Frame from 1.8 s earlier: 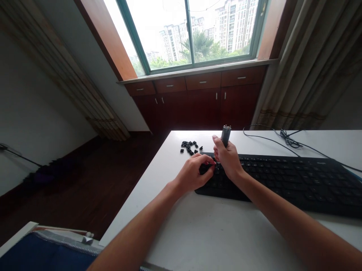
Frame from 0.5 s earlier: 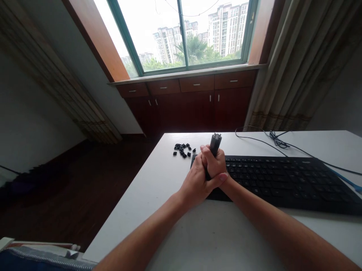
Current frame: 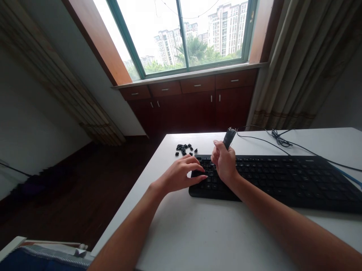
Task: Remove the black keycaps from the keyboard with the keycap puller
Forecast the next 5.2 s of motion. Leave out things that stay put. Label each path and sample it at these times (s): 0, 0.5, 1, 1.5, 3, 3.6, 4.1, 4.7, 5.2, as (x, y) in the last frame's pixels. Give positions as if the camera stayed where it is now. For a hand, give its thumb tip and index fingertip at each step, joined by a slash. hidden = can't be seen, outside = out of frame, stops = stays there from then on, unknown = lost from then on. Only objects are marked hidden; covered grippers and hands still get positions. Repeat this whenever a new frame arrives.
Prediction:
dark grey keycap puller: (226, 145) (224, 144) (226, 141) (215, 141) (217, 141) (212, 148) (217, 145) (234, 141) (231, 140)
black keycap: (205, 174) (188, 157) (182, 156) stops
black keycap: hidden hidden hidden hidden hidden hidden hidden (213, 181) (185, 148)
left hand: (206, 179)/(205, 173) (190, 157)/(189, 156) (185, 157)/(185, 155) (209, 167)/(211, 163) (206, 167)/(207, 166) (223, 155)/(218, 149) (228, 167)/(215, 147) (222, 187)/(215, 179) (189, 150)/(186, 149)
right hand: (213, 141)/(222, 152) (212, 140)/(221, 152) (214, 137)/(222, 148) (204, 141)/(215, 150) (207, 143)/(217, 150) (201, 145)/(208, 155) (208, 140)/(215, 153) (224, 134)/(231, 148) (220, 135)/(228, 148)

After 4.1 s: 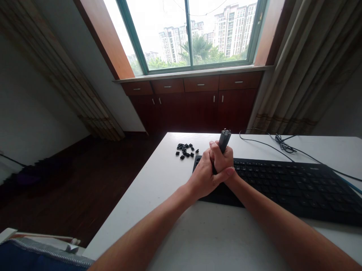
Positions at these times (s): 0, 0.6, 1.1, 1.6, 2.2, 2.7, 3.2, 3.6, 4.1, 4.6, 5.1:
dark grey keycap puller: (221, 148) (238, 144) (235, 143) (234, 144) (230, 142) (228, 144) (227, 146) (225, 150) (220, 152) (217, 158) (222, 156)
black keycap: hidden (215, 185) (186, 148) (179, 147) hidden hidden hidden hidden hidden hidden hidden
left hand: (231, 171)/(218, 149) (224, 192)/(217, 183) (190, 150)/(188, 149) (181, 147)/(180, 147) (197, 156)/(199, 151) (208, 177)/(208, 177) (211, 173)/(214, 174) (211, 169)/(213, 175) (206, 156)/(208, 154) (232, 177)/(217, 157) (230, 184)/(217, 154)
right hand: (211, 142)/(218, 156) (228, 137)/(235, 151) (224, 137)/(232, 151) (222, 138)/(231, 150) (220, 133)/(219, 143) (217, 136)/(217, 147) (216, 140)/(220, 150) (215, 143)/(222, 157) (208, 150)/(216, 160) (204, 153)/(213, 165) (209, 150)/(218, 166)

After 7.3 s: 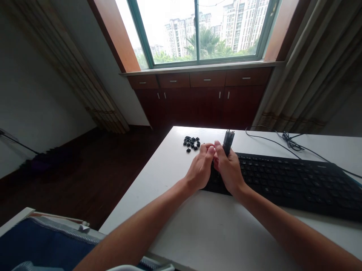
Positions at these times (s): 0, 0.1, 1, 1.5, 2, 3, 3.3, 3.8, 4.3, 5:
dark grey keycap puller: (226, 148) (225, 149) (238, 146) (234, 144) (226, 151) (230, 156) (235, 147) (246, 143) (242, 143) (236, 146)
black keycap: hidden hidden hidden hidden hidden hidden hidden (217, 172) (186, 144) hidden
left hand: (212, 147)/(218, 149) (212, 146)/(219, 148) (232, 168)/(226, 149) (225, 191)/(218, 164) (219, 159)/(226, 150) (225, 162)/(224, 153) (215, 153)/(222, 152) (220, 175)/(217, 173) (187, 145)/(187, 145) (213, 170)/(208, 164)
right hand: (217, 143)/(215, 151) (215, 144)/(212, 151) (227, 140)/(232, 155) (223, 140)/(230, 154) (214, 146)/(217, 160) (218, 149)/(224, 164) (224, 142)/(228, 156) (236, 136)/(240, 149) (229, 139)/(237, 152) (222, 141)/(230, 154)

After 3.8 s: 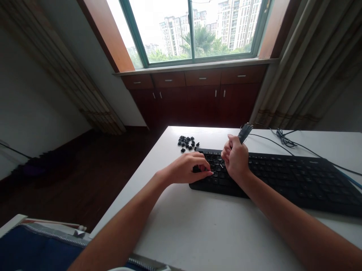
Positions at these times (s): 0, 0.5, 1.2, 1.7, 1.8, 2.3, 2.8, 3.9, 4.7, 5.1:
dark grey keycap puller: (238, 141) (234, 142) (228, 144) (218, 156) (216, 158) (215, 159) (222, 162) (234, 144) (234, 143) (241, 154)
black keycap: (210, 171) (180, 144) hidden hidden hidden hidden hidden hidden hidden hidden
left hand: (213, 174)/(211, 172) (181, 145)/(181, 145) (206, 169)/(201, 163) (212, 192)/(197, 183) (209, 178)/(199, 175) (227, 180)/(214, 157) (228, 182)/(216, 156) (189, 146)/(188, 143) (186, 143)/(185, 143) (219, 187)/(217, 180)
right hand: (228, 134)/(233, 147) (221, 138)/(229, 150) (214, 140)/(223, 153) (207, 150)/(212, 165) (204, 153)/(208, 167) (202, 154)/(209, 170) (209, 153)/(215, 172) (221, 139)/(229, 152) (224, 135)/(223, 135) (228, 143)/(238, 165)

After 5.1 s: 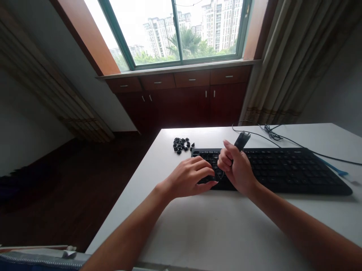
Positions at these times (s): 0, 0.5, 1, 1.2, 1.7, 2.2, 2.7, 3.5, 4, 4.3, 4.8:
dark grey keycap puller: (235, 151) (229, 155) (225, 156) (222, 155) (210, 159) (225, 163) (242, 148) (231, 146) (231, 147) (231, 149) (226, 151)
left hand: (217, 183)/(214, 177) (215, 183)/(213, 179) (218, 191)/(211, 163) (223, 193)/(210, 149) (236, 189)/(217, 158) (237, 192)/(220, 159) (221, 188)/(218, 170) (189, 151)/(191, 149) (189, 152)/(194, 149) (209, 170)/(214, 165) (213, 176)/(213, 175)
right hand: (222, 141)/(233, 161) (217, 148)/(224, 164) (213, 150)/(219, 165) (211, 153)/(215, 164) (198, 155)/(209, 168) (210, 154)/(219, 172) (226, 143)/(238, 159) (219, 143)/(226, 154) (221, 143)/(226, 154) (218, 142)/(226, 159) (213, 147)/(221, 160)

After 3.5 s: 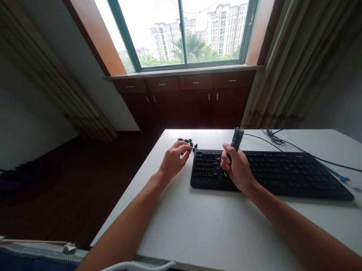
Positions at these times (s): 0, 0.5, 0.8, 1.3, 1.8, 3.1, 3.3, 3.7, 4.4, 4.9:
dark grey keycap puller: (234, 148) (234, 148) (234, 150) (228, 152) (225, 150) (223, 152) (231, 149) (238, 145) (238, 144) (234, 144)
black keycap: hidden hidden hidden hidden hidden hidden hidden (219, 176) (192, 153) hidden
left hand: (192, 151)/(194, 149) (192, 152)/(197, 149) (212, 170)/(217, 165) (216, 176)/(215, 175) (213, 172)/(215, 168) (232, 178)/(221, 151) (230, 181)/(220, 154) (222, 183)/(220, 174) (191, 153)/(192, 152) (208, 162)/(211, 157)
right hand: (222, 144)/(228, 155) (224, 144)/(228, 155) (221, 143)/(229, 159) (216, 147)/(223, 161) (212, 146)/(218, 158) (210, 148)/(218, 162) (218, 143)/(226, 159) (225, 141)/(234, 155) (224, 142)/(231, 153) (222, 141)/(228, 152)

